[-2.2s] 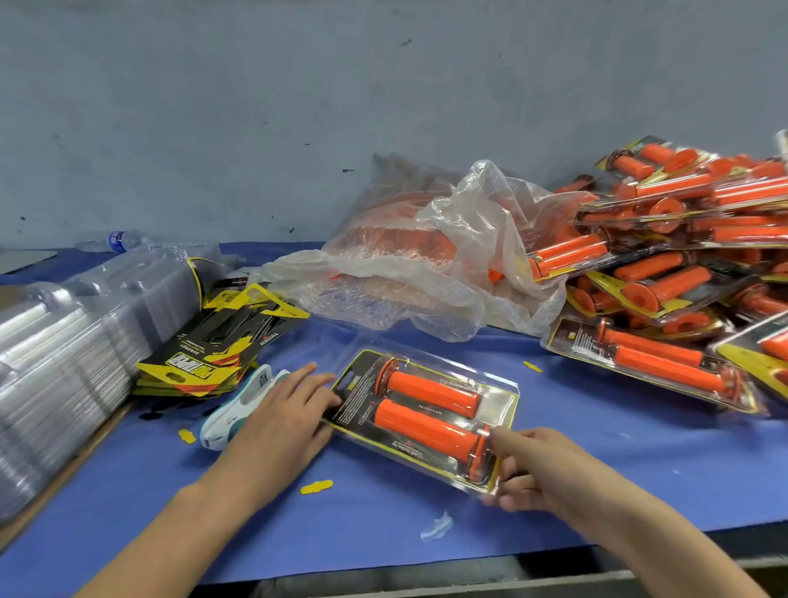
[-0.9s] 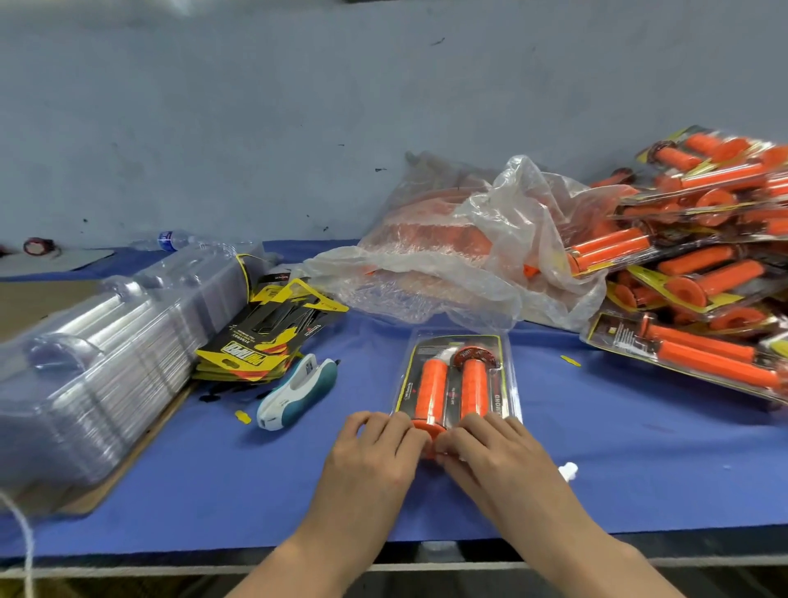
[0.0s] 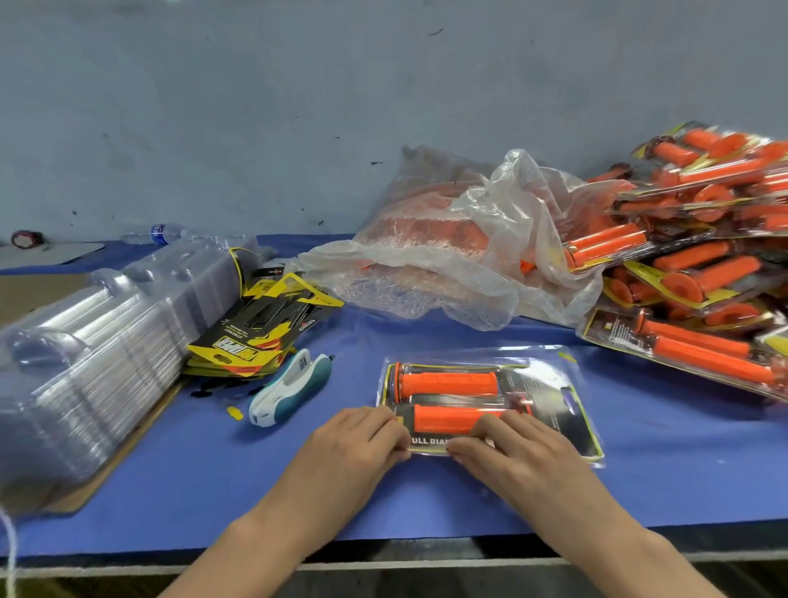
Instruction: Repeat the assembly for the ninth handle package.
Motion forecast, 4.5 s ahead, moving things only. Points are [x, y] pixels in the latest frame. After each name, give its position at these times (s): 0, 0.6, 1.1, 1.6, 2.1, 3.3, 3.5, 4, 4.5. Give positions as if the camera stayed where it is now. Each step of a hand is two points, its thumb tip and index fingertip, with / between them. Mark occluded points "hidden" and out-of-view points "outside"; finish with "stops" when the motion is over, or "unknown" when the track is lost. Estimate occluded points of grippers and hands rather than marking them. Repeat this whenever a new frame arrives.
blister pack of orange handle grips: [483, 404] [460, 392] [464, 387] [448, 387] [443, 384] [459, 381] [457, 382] [454, 379] [458, 375]
white and teal stapler: [289, 388] [289, 388] [289, 388] [289, 388] [289, 345] [482, 470] [490, 462] [477, 470] [339, 442]
left hand: [407, 447]/[398, 451] [377, 417]/[368, 419] [397, 421]/[401, 421] [388, 416]/[381, 403] [298, 357]/[284, 349] [511, 420]/[509, 471] [512, 414]/[516, 470] [503, 421]/[502, 465] [373, 413]/[344, 450]
right hand: [472, 453]/[460, 451] [532, 437]/[538, 442] [513, 444]/[502, 418] [515, 433]/[518, 443] [510, 446]/[517, 447] [523, 457]/[513, 459] [516, 454]/[519, 461] [504, 458]/[495, 414] [529, 436]/[515, 425]

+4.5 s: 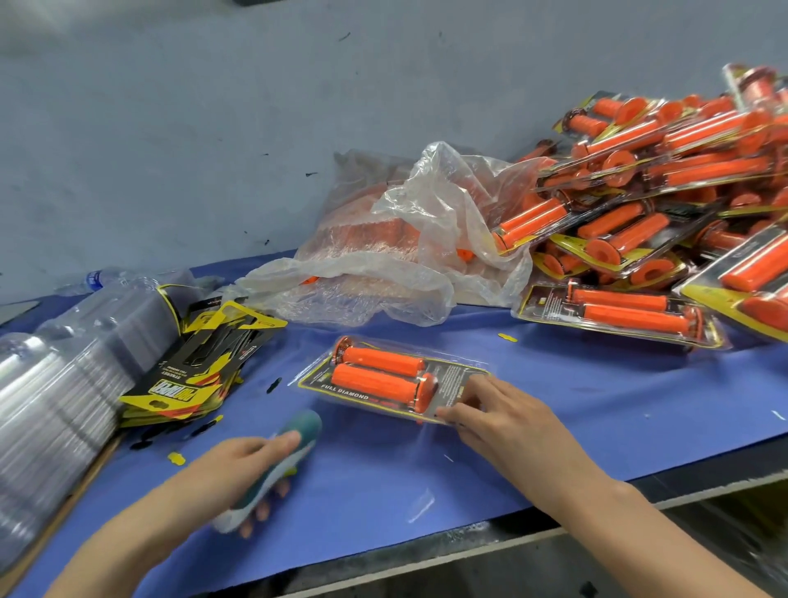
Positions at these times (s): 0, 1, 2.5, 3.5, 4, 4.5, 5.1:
blister pack of orange handle grips: [392, 379] [414, 385] [413, 383] [414, 377] [418, 375] [421, 371] [431, 265]
white and teal stapler: [271, 471] [264, 418] [280, 407] [383, 459] [402, 457] [390, 450] [228, 409]
left hand: [306, 434]/[287, 476] [420, 426]/[408, 385] [286, 386]/[274, 381] [409, 403]/[423, 456] [428, 400]/[434, 450] [412, 399]/[418, 455] [404, 335]/[427, 347]
right hand: [468, 425]/[451, 418] [450, 389]/[452, 383] [464, 425]/[459, 423] [450, 425]/[443, 419] [447, 434]/[448, 414] [439, 424]/[429, 390] [514, 284]/[497, 283]

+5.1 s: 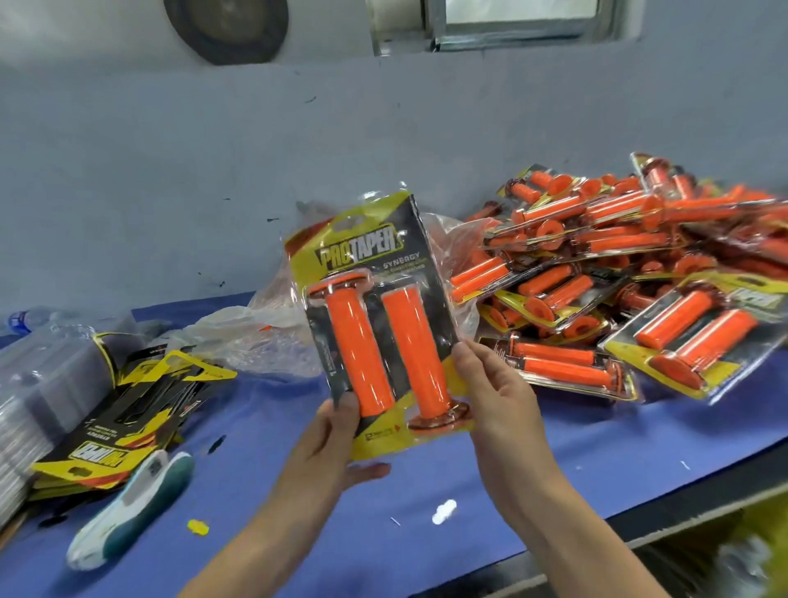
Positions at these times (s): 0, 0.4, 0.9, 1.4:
blister pack of orange handle grips: [379, 327] [445, 372] [481, 380] [597, 111]
left hand: [352, 396]/[376, 404] [394, 396]/[407, 403] [434, 395]/[452, 405] [525, 121]/[536, 160]
right hand: [454, 348]/[439, 346] [512, 358]/[479, 384] [545, 377]/[520, 397] [701, 165]/[658, 188]

